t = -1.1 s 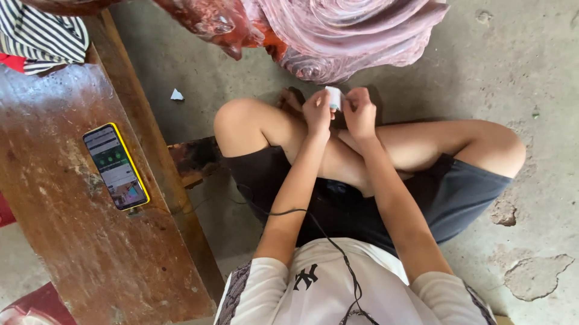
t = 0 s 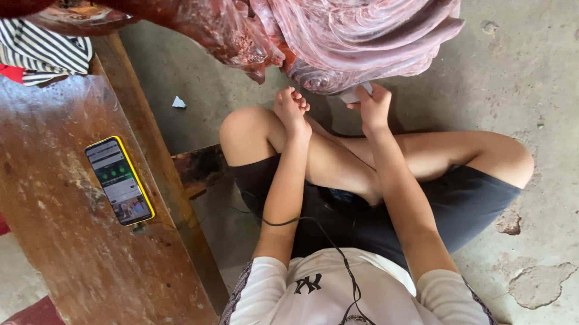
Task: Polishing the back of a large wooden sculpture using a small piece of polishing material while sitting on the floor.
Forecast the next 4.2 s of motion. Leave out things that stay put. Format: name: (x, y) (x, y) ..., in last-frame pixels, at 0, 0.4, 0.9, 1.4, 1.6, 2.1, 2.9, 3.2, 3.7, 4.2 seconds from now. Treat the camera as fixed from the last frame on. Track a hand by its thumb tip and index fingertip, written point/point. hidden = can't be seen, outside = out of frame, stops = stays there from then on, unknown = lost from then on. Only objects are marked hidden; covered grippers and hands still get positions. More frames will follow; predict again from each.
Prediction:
small white sandpaper piece: (356, 93) (359, 96) (398, 82) (407, 85) (415, 76) (410, 80) (416, 74) (429, 68) (427, 74) (429, 76)
left hand: (290, 85)/(293, 92) (287, 86)/(289, 91) (287, 87)/(289, 92) (284, 85)/(286, 91) stops
right hand: (360, 87)/(358, 90) (366, 86)/(360, 93) (418, 67)/(408, 76) (429, 75)/(417, 78) (434, 62)/(436, 64) (424, 65)/(420, 77) (425, 56)/(425, 69) (433, 54)/(429, 56) (425, 58)/(423, 58) (427, 61)/(421, 63)

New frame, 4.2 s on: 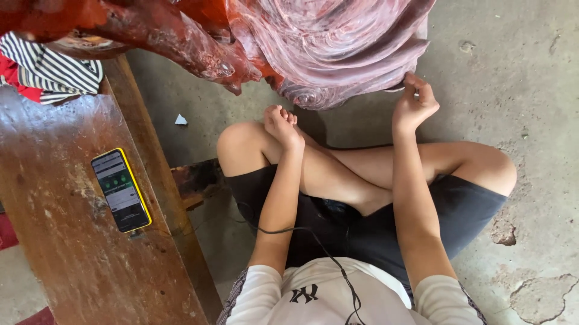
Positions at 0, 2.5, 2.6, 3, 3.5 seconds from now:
small white sandpaper piece: (414, 89) (381, 83) (401, 74) (382, 84) (357, 123)
left hand: (278, 105)/(280, 111) (278, 107)/(279, 112) (276, 106)/(278, 112) (276, 108)/(277, 113) (289, 114)/(292, 113)
right hand: (411, 76)/(405, 78) (392, 80)/(371, 83) (387, 87)/(376, 90) (370, 97)/(360, 87) (363, 122)/(360, 115)

